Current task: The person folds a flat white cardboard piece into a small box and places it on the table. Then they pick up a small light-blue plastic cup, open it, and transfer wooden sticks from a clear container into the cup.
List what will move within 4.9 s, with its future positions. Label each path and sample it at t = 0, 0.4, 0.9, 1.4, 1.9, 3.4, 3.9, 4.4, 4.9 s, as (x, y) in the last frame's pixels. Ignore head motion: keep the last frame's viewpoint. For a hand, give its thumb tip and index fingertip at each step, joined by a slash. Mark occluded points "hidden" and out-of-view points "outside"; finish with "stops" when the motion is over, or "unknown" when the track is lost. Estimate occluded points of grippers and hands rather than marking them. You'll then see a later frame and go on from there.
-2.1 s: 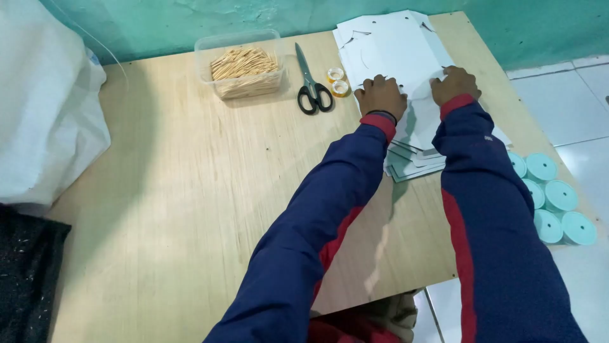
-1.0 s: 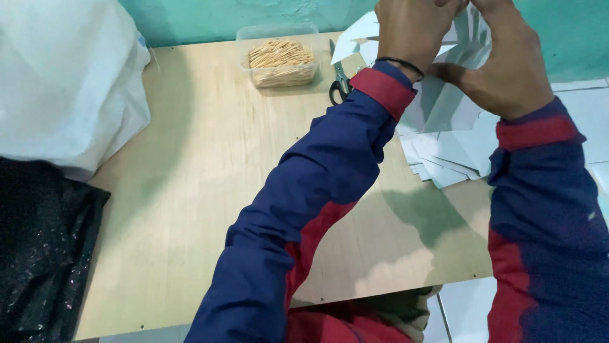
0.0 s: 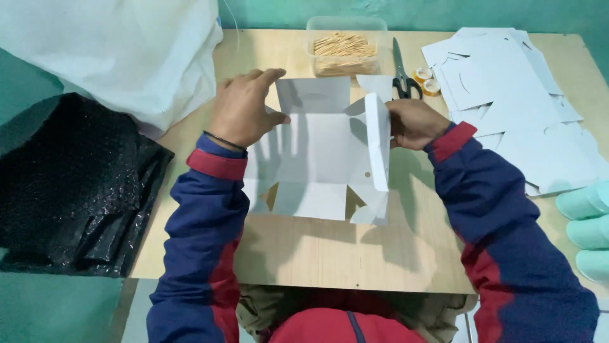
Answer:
white cardboard box: (322, 152) (328, 159) (354, 151) (355, 141) (350, 140) (347, 175) (314, 178) (319, 137) (311, 134)
left hand: (284, 121)/(280, 71) (319, 171)/(322, 133) (327, 171)/(324, 154) (321, 173)/(323, 174) (321, 164)/(322, 166) (292, 169)/(301, 172) (278, 130)/(294, 127) (306, 175)/(313, 169) (301, 163)/(309, 159)
right hand: (375, 105)/(365, 114) (406, 98)/(411, 92) (380, 216)/(385, 193) (405, 172)/(402, 167) (379, 164)/(374, 164) (403, 147)/(389, 118) (374, 169)/(371, 168) (347, 178)/(344, 168) (348, 163)/(346, 163)

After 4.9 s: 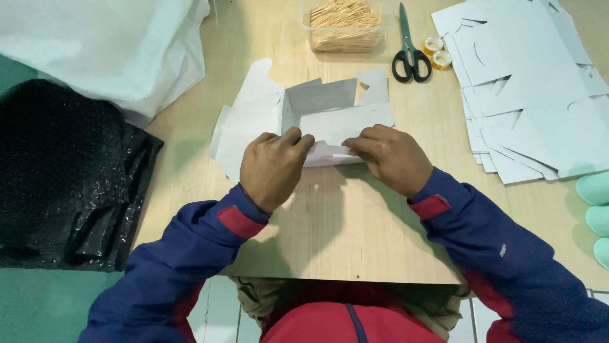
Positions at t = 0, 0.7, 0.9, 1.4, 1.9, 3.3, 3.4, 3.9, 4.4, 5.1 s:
white cardboard box: (309, 119) (313, 122) (314, 122) (310, 119) (314, 121) (337, 154) stops
left hand: (299, 151)/(307, 147) (307, 159)/(313, 157) (308, 158)/(314, 155) (308, 157)/(314, 155) (309, 167)/(314, 166) (350, 116)/(352, 124) (349, 116)/(350, 125) (354, 123)/(357, 132) (354, 125)/(360, 132) (356, 127)/(363, 129)
right hand: (351, 150)/(349, 150) (393, 197)/(385, 175) (384, 170)/(381, 161) (344, 154)/(345, 157) (381, 102)/(398, 78) (392, 140)/(388, 139) (401, 137)/(396, 137) (384, 138)/(379, 144) (378, 135)/(381, 133) (372, 132)/(375, 132)

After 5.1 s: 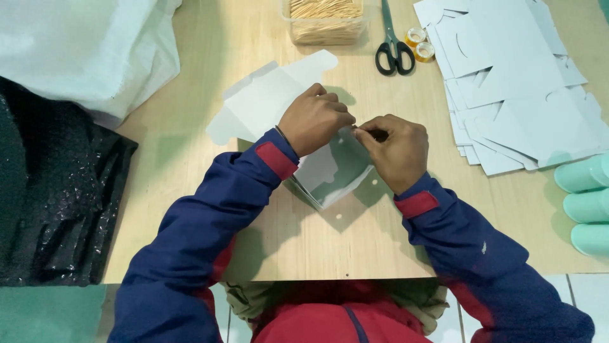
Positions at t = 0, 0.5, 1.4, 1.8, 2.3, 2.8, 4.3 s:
white cardboard box: (322, 154) (321, 154) (314, 156) (316, 155) (316, 155) (313, 139) (319, 145)
left hand: (341, 123)/(348, 125) (344, 122)/(350, 121) (334, 131)/(345, 109) (331, 123)/(347, 114) (333, 122)/(347, 117) (259, 88)/(221, 80) (284, 124)/(268, 122)
right hand: (358, 128)/(361, 129) (364, 134)/(364, 130) (360, 132)/(357, 125) (365, 126)/(364, 122) (357, 131)/(356, 128) (358, 144)/(360, 144) (345, 137)/(357, 118)

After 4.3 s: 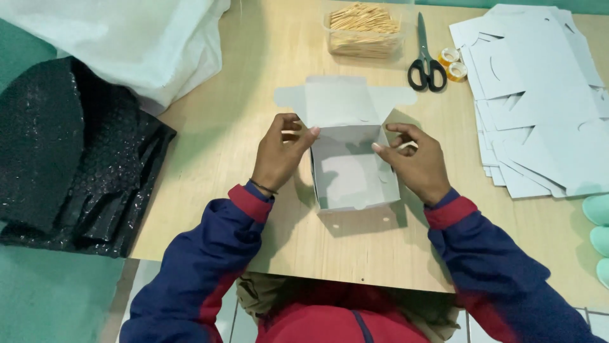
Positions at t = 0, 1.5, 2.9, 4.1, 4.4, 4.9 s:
white cardboard box: (349, 151) (261, 79) (265, 49) (259, 51) (258, 49) (250, 44)
left hand: (320, 128)/(303, 124) (223, 83)/(228, 84) (231, 46)/(230, 46) (212, 55)/(221, 60) (213, 50)/(221, 56) (286, 11)/(284, 2)
right hand: (375, 146)/(388, 129) (288, 82)/(295, 75) (287, 58)/(290, 46) (277, 59)/(279, 52) (278, 62)/(278, 52) (370, 21)/(369, 19)

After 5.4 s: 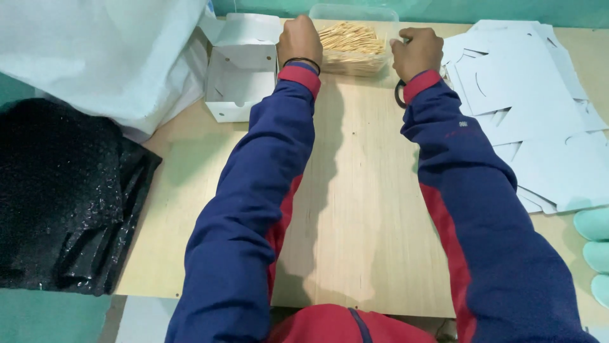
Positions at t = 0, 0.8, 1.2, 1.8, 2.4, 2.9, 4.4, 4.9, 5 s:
clear container of wooden sticks: (352, 43) (356, 59) (358, 88) (361, 132) (365, 135) stops
light-blue plastic cup: (601, 287) (601, 287) (601, 287) (601, 287) (601, 287) (601, 287) outside outside outside
left hand: (300, 39)/(309, 40) (302, 54)/(308, 60) (305, 88)/(312, 93) (315, 135)/(312, 136) (318, 140)/(313, 132) (390, 134)/(393, 110) outside (595, 276)/outside (592, 267)/outside
right hand: (393, 39)/(401, 34) (405, 59)/(405, 51) (409, 95)/(403, 92) (415, 142)/(419, 127) (417, 144)/(424, 130) (460, 156)/(471, 145) outside outside outside

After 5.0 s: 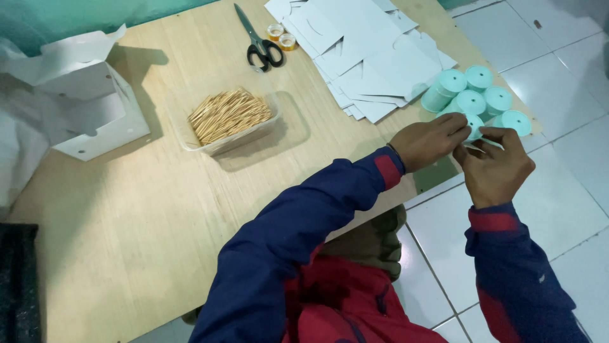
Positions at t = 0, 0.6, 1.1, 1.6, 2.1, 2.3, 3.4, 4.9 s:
light-blue plastic cup: (462, 133) (292, 133) (254, 157) (253, 158) (254, 160) (254, 160) (259, 157) (260, 164)
light-blue round cup lid: (472, 127) (288, 126) (247, 149) (250, 151) (248, 153) (249, 154) (282, 149) (285, 157)
left hand: (445, 141)/(464, 132) (291, 144)/(290, 138) (250, 167)/(247, 160) (261, 171)/(237, 148) (258, 170)/(240, 148) (259, 171)/(240, 148) (261, 174)/(241, 151) (216, 105)/(216, 102)
right hand: (458, 143)/(478, 133) (280, 142)/(300, 124) (247, 167)/(256, 144) (246, 170)/(254, 149) (239, 172)/(234, 143) (240, 171)/(234, 143) (274, 168)/(279, 138) (233, 98)/(234, 95)

